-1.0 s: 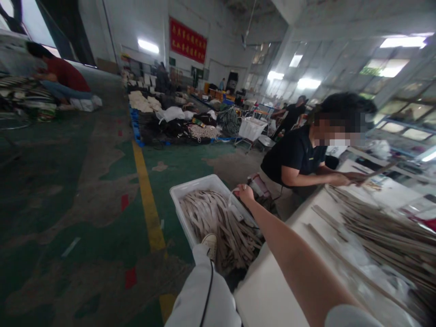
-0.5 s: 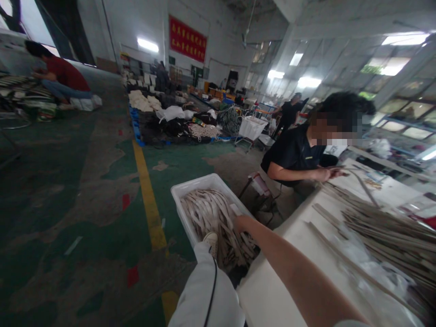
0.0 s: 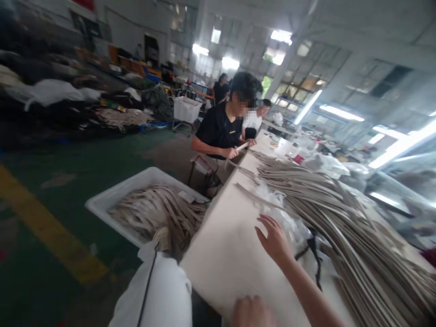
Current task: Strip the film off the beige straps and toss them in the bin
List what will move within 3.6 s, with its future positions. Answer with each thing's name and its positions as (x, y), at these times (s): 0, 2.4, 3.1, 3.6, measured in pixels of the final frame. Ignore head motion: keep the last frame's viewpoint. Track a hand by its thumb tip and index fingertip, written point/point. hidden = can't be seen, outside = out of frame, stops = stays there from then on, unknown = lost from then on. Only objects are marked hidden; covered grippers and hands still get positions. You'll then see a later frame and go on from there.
beige strap: hidden outside (396, 291) (330, 250)
clear plastic film strip: hidden hidden (384, 274) (308, 299)
right hand: (256, 229)/(254, 220) outside outside (323, 304)/(305, 300)

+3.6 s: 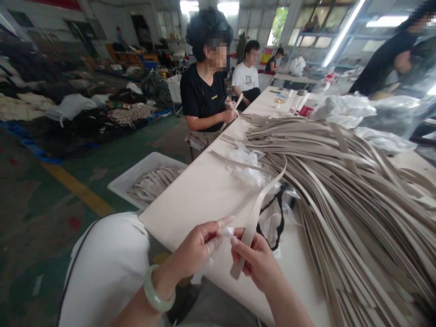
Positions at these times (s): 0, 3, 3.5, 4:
beige strap: (262, 195) hidden (306, 249) (215, 231)
clear plastic film strip: (223, 234) hidden hidden (242, 234)

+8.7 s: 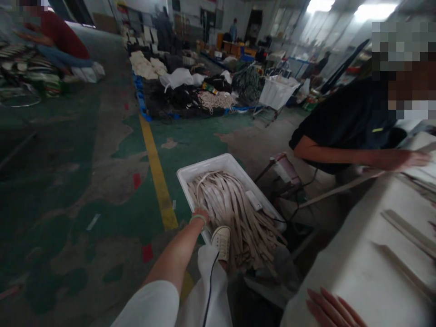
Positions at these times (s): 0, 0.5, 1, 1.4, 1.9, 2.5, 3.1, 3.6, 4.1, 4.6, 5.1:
beige strap: (419, 286) (419, 286) (419, 286) (419, 286) outside hidden hidden hidden hidden hidden hidden

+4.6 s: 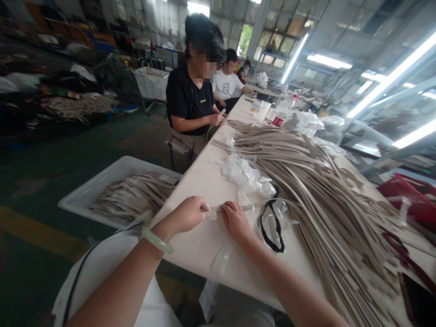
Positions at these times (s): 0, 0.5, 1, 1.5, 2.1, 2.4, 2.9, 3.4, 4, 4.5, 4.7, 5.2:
beige strap: (279, 200) (270, 202) (267, 200) (267, 200) (269, 199) (267, 200) (267, 207) (258, 208) (241, 211) (244, 213) (232, 213) (229, 212)
left hand: (212, 213)/(209, 216) (196, 197)/(199, 198) (201, 204)/(202, 207) (198, 204)/(195, 211) (200, 204)/(197, 212) (205, 213)/(206, 218) (194, 208)/(197, 213) (189, 209)/(195, 213) (198, 210)/(203, 215) (201, 207)/(203, 211) (187, 204)/(190, 208) (194, 205)/(200, 204)
right hand: (223, 210)/(219, 208) (228, 206)/(224, 208) (224, 211)/(220, 213) (225, 212)/(222, 214) (224, 212)/(221, 215) (218, 216)/(216, 220) (214, 217)/(213, 221) (217, 213)/(216, 217) (216, 215)/(214, 217) (220, 211)/(217, 215) stops

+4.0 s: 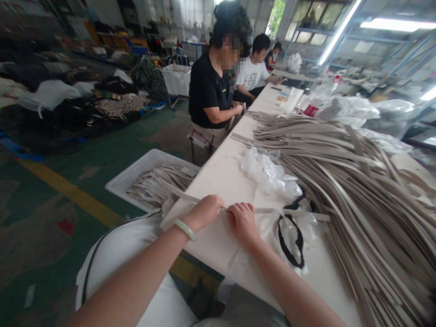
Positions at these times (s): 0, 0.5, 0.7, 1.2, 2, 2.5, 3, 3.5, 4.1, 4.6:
beige strap: (258, 211) (260, 213) (247, 212) (244, 210) (244, 210) (239, 207) (239, 212) (234, 205) (229, 208) (252, 208)
left hand: (213, 205)/(217, 210) (216, 202)/(218, 206) (202, 197)/(205, 202) (209, 199)/(215, 199) (198, 198)/(204, 200) (203, 195)/(208, 197) (225, 210)/(226, 211) (153, 196)/(152, 201) (100, 192)/(102, 196) (140, 184)/(142, 185)
right hand: (230, 211)/(228, 214) (235, 208)/(232, 211) (235, 208)/(231, 209) (235, 209)/(230, 210) (237, 209)/(233, 210) (240, 206)/(236, 206) (229, 212)/(227, 207) (244, 206)/(242, 205) (239, 207)/(237, 210) (236, 208)/(232, 211)

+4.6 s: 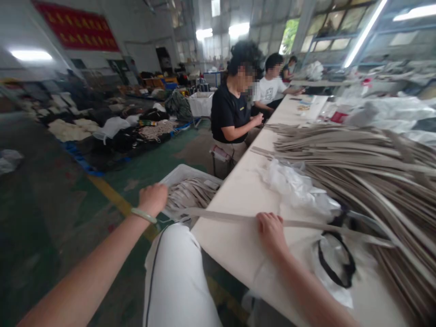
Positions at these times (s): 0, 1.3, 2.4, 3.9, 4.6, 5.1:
beige strap: (279, 222) (255, 218) (249, 212) (255, 217) (258, 219) (246, 216)
left hand: (177, 194)/(178, 195) (238, 210)/(234, 214) (235, 203)/(232, 207) (245, 216)/(242, 219) (250, 218)/(247, 222) (261, 226)/(267, 226)
right hand: (262, 220)/(257, 223) (270, 220)/(263, 222) (272, 218)/(266, 221) (272, 209)/(274, 220) (274, 212)/(262, 217) (272, 213)/(259, 203)

